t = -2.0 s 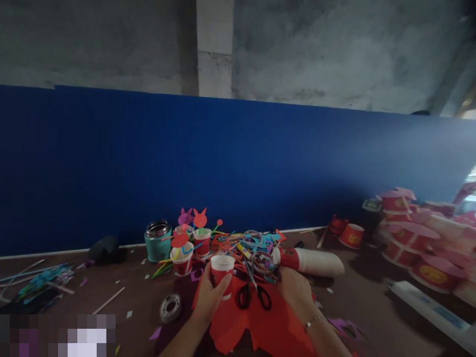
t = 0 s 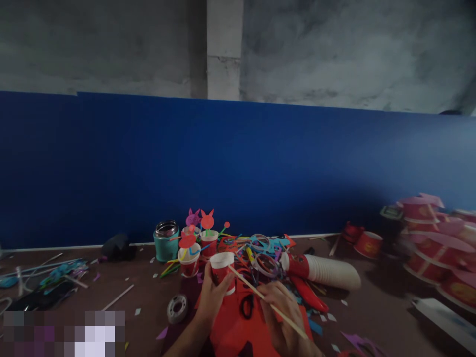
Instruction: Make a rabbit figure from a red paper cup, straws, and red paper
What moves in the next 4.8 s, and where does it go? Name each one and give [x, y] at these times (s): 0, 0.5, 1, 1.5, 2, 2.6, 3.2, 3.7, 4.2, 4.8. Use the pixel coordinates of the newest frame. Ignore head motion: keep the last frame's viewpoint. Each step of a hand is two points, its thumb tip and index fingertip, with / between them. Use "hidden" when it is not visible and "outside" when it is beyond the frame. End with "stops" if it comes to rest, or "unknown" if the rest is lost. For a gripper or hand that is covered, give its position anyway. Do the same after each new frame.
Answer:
wooden stick: [268, 301] [266, 304] [260, 314] [255, 319] [253, 321] [251, 321] [253, 322] [257, 322] stops
left hand: [230, 271]/[218, 257] [236, 280]/[224, 256] [232, 280]/[221, 258] [232, 284]/[222, 257] [233, 285]/[224, 259] [232, 290]/[229, 261] stops
right hand: [269, 303]/[264, 305] [259, 302]/[254, 305] [252, 294]/[249, 302] [244, 307]/[233, 298] [239, 296]/[238, 310] [236, 298]/[239, 313] [236, 296]/[240, 314] [236, 295]/[243, 315] [237, 296]/[243, 314] [240, 292]/[238, 307]

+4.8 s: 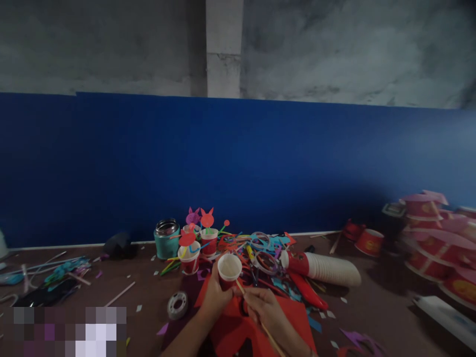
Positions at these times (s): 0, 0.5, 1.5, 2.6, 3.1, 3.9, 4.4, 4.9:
red paper cup: [229, 272] [229, 272] [229, 271] [240, 279] [241, 280] [242, 280] [233, 272] [229, 273]
wooden stick: [259, 318] [260, 318] hidden [316, 317] stops
black-handled scissors: [251, 296] [251, 296] [251, 296] [252, 289] [254, 290] [257, 293] [259, 293] [258, 285]
left hand: [235, 288]/[230, 258] [233, 286]/[228, 258] [237, 282]/[227, 258] [243, 298]/[235, 263] [244, 298]/[238, 264] [246, 297]/[241, 266] [233, 284]/[229, 257] [232, 276]/[225, 258]
right hand: [240, 290]/[238, 304] [243, 290]/[240, 303] [268, 290]/[263, 280] [256, 291]/[244, 277] [257, 292]/[245, 277] [259, 295]/[245, 279] [263, 289]/[249, 274] [253, 277]/[249, 270]

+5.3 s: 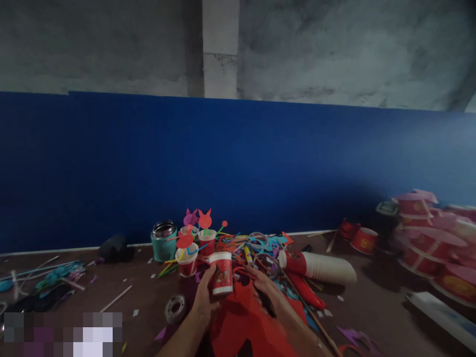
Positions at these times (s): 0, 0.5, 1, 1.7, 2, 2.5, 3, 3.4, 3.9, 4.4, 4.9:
red paper cup: [221, 273] [218, 272] [219, 271] [219, 272] [220, 273] [222, 273] [221, 274] [220, 275] [222, 273] [222, 269] [222, 263]
black-handled scissors: [257, 288] [252, 291] [249, 295] [250, 293] [251, 291] [253, 292] [249, 290] [248, 292] [250, 289] stops
left hand: [219, 265]/[225, 267] [214, 263]/[223, 263] [215, 264]/[220, 265] [216, 265]/[221, 265] [218, 266]/[222, 266] [221, 266]/[224, 264] [216, 264]/[222, 264] [214, 264]/[222, 264] [213, 263]/[223, 263] [211, 260]/[222, 266] [226, 271]/[217, 258]
right hand: [255, 280]/[245, 267] [249, 306]/[239, 271] [250, 312]/[238, 273] [250, 310]/[238, 273] [255, 307]/[240, 274] [260, 309]/[245, 269] [258, 308]/[239, 272] [257, 311]/[238, 275] [259, 308]/[240, 273] stops

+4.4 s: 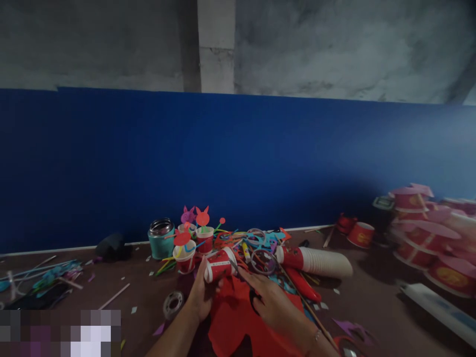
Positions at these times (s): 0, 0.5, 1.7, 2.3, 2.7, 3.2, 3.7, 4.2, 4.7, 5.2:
left hand: [209, 257]/[220, 263] [224, 267]/[215, 254] [227, 269]/[219, 254] [227, 269]/[219, 254] [224, 267]/[220, 258] [223, 267]/[219, 257] [227, 269]/[222, 254] stops

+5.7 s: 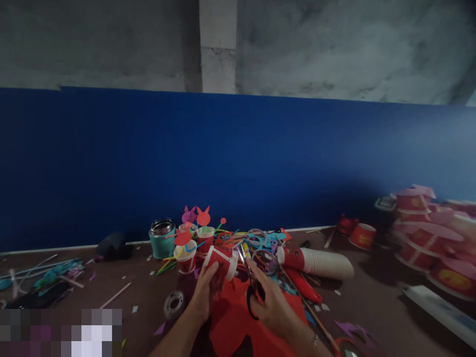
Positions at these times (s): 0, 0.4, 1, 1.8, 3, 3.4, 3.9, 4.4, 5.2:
red paper cup: [222, 262] [217, 259] [217, 259] [215, 261] [219, 262] [223, 254] [216, 251] [217, 252] [221, 252]
black-handled scissors: [251, 280] [247, 287] stops
left hand: [220, 262]/[218, 255] [217, 260]/[210, 250] [216, 261]/[211, 252] [214, 261]/[209, 249] [214, 258]/[215, 252] [223, 266]/[212, 249] stops
right hand: [255, 296]/[245, 258] [255, 308]/[239, 268] [254, 308]/[239, 267] [256, 311]/[238, 272] [257, 306]/[236, 271] [254, 307]/[237, 270] [253, 309]/[236, 271] [252, 309]/[236, 271] [255, 304]/[236, 271]

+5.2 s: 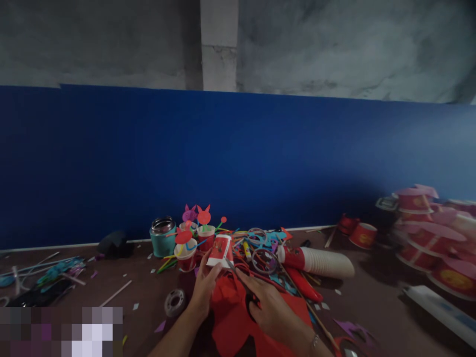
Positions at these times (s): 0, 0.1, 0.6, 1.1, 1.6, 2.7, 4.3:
red paper cup: [221, 251] [222, 252] [224, 255] [224, 255] hidden [220, 265] [237, 282]
black-handled scissors: [245, 287] [245, 286] [246, 289] [247, 288] [252, 276] [246, 280] [272, 295]
right hand: [255, 303]/[236, 269] [255, 303]/[236, 270] [256, 306]/[236, 271] [256, 303]/[238, 269] [251, 292]/[245, 266] [245, 294]/[241, 272] [289, 306]/[260, 297]

